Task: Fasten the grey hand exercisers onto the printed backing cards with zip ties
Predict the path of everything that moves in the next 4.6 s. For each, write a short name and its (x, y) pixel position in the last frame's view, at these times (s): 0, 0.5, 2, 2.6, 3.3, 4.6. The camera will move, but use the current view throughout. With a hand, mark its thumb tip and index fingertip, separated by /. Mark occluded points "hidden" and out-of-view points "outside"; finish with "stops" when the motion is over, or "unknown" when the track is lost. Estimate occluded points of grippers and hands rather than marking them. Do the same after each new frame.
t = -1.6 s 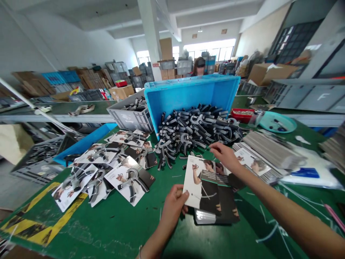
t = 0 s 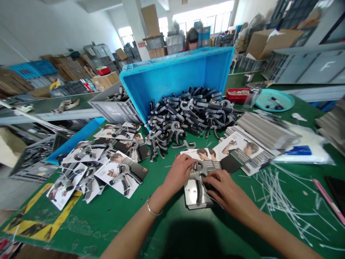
printed backing card: (204, 186) (204, 186) (204, 186) (200, 180) (195, 181) (195, 180)
left hand: (192, 166)/(198, 163) (198, 169)/(201, 170) (198, 169)/(198, 171) (205, 197)/(196, 182) (183, 193)/(187, 192) (187, 188)/(189, 186)
right hand: (210, 190)/(204, 183) (211, 187)/(202, 181) (203, 172)/(201, 170) (206, 176)/(203, 173) (200, 201)/(196, 201) (196, 191)/(198, 194)

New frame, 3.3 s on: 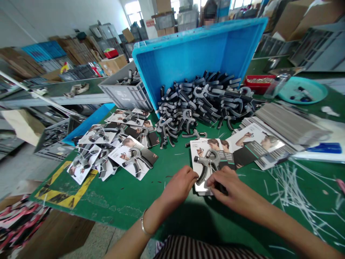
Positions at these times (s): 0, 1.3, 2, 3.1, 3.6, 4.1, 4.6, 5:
printed backing card: (209, 169) (209, 168) (210, 169) (207, 161) (124, 146) (105, 147) stops
grey hand exerciser: (208, 163) (209, 163) (210, 161) (204, 160) (127, 148) hidden hidden hidden
white zip tie: (201, 180) (204, 175) (203, 173) hidden hidden hidden hidden hidden
card with attached exerciser: (134, 157) (134, 157) (134, 157) (134, 157) (134, 157) (128, 140) (132, 134) (132, 138)
left hand: (196, 179)/(200, 179) (200, 175)/(202, 174) (204, 176)/(204, 179) (188, 173)/(188, 168) (141, 167)/(127, 158) (145, 151)/(131, 139) (156, 144)/(149, 135) (177, 142)/(175, 141)
right hand: (214, 189)/(210, 188) (211, 178)/(212, 181) (204, 176)/(205, 175) (218, 177)/(212, 176) (270, 184)/(264, 180) (252, 187)/(246, 181) (246, 191)/(241, 184) (288, 188)/(285, 185)

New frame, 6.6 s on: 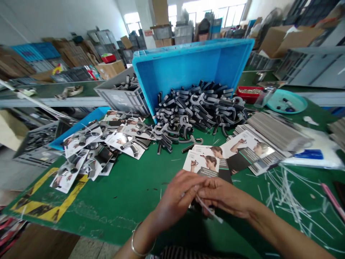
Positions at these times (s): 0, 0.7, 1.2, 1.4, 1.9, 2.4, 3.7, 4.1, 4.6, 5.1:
printed backing card: (201, 176) (201, 184) (194, 180) (193, 181) (197, 183) (197, 176) (192, 175) (192, 177) stops
white zip tie: (208, 207) (200, 180) (212, 180) (208, 159) (198, 166) (204, 158) (197, 165) (201, 165) (193, 168) (195, 166)
left hand: (194, 188)/(205, 180) (199, 182)/(199, 186) (182, 176)/(181, 173) (179, 180)/(177, 178) (189, 183)/(187, 172) (189, 173)/(187, 165) unknown
right hand: (202, 192)/(196, 194) (202, 176)/(201, 180) (214, 166)/(213, 170) (211, 155)/(207, 157) (198, 165)/(194, 165) (205, 159)/(201, 158) (195, 165)/(189, 165) (199, 165)/(192, 163) (194, 168)/(190, 169) (196, 166)/(193, 167)

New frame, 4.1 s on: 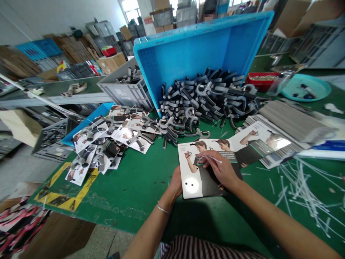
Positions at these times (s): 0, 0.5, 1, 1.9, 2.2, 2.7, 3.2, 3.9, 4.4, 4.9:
printed backing card: (201, 170) (201, 172) (201, 172) (202, 170) (204, 169) (207, 165) (208, 160) (206, 170) (206, 171) (209, 172)
white zip tie: (210, 158) (202, 162) (204, 159) hidden hidden hidden hidden hidden hidden hidden
white zip tie: hidden hidden hidden hidden hidden (280, 185) (281, 184) (221, 145) (198, 152) (198, 157)
left hand: (192, 165)/(194, 164) (191, 181)/(194, 174) (198, 173)/(198, 169) (197, 172)/(196, 172) (187, 161)/(188, 159) (203, 164)/(199, 157) (198, 173)/(196, 166) (188, 170)/(191, 166) (190, 168)/(193, 162) (191, 166)/(194, 163)
right hand: (208, 158)/(200, 156) (203, 161)/(199, 163) (205, 160)/(202, 161) (206, 169)/(200, 166) (206, 163)/(206, 166) (279, 182)/(278, 182) (282, 177)/(281, 180) (227, 142)/(227, 143) (202, 151)/(202, 150) (198, 153)/(197, 155)

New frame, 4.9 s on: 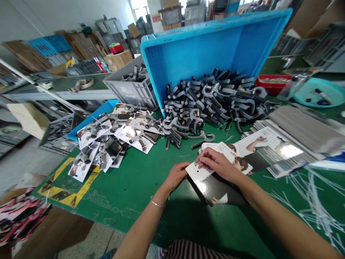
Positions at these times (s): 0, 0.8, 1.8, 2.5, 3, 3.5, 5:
printed backing card: (212, 178) (211, 179) (211, 179) (214, 176) (218, 168) (235, 178) (235, 178)
grey hand exerciser: (203, 137) (203, 137) (203, 137) (203, 137) (203, 136) (236, 115) (224, 172)
white zip tie: (202, 163) (197, 169) (199, 171) (215, 173) (230, 185) (230, 185) hidden
left hand: (193, 170)/(196, 167) (193, 186)/(196, 185) (199, 178)/(197, 171) (197, 164)/(196, 160) (212, 191)/(207, 178) (197, 153)/(196, 131) (224, 163)/(225, 162)
right hand: (202, 158)/(200, 160) (198, 165)/(196, 166) (202, 171)/(197, 171) (225, 154)/(221, 154) (205, 134)/(206, 132) (251, 102)/(249, 101) (226, 164)/(227, 167)

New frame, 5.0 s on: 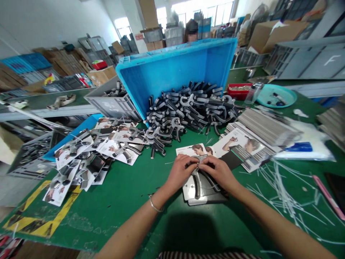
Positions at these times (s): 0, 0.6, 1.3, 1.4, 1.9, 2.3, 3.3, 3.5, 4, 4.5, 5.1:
printed backing card: (204, 180) (204, 180) (204, 180) (204, 180) (198, 173) (193, 177) (190, 172) (190, 172) (188, 173) (189, 171) (194, 169)
grey hand exerciser: (199, 173) (198, 173) (196, 174) (197, 172) (195, 165) (192, 170) (192, 166) (191, 166) (191, 167) (191, 165) (191, 164)
left hand: (199, 165)/(200, 164) (195, 165)/(197, 164) (194, 162)/(195, 164) (198, 165)/(198, 168) (200, 174)/(201, 177) (193, 193)/(185, 179) (185, 181)/(187, 180) (186, 183)/(188, 178) (182, 180)/(181, 173) (184, 181)/(184, 176) (188, 183)/(190, 175)
right hand: (200, 165)/(202, 168) (197, 171)/(197, 174) (199, 167)/(197, 166) (199, 167)/(196, 162) (200, 166)/(198, 165) (199, 175)/(197, 176) (192, 182)/(191, 184) (191, 180)/(189, 180) (189, 184)/(191, 187) (188, 182)/(189, 184) (187, 182)/(188, 181)

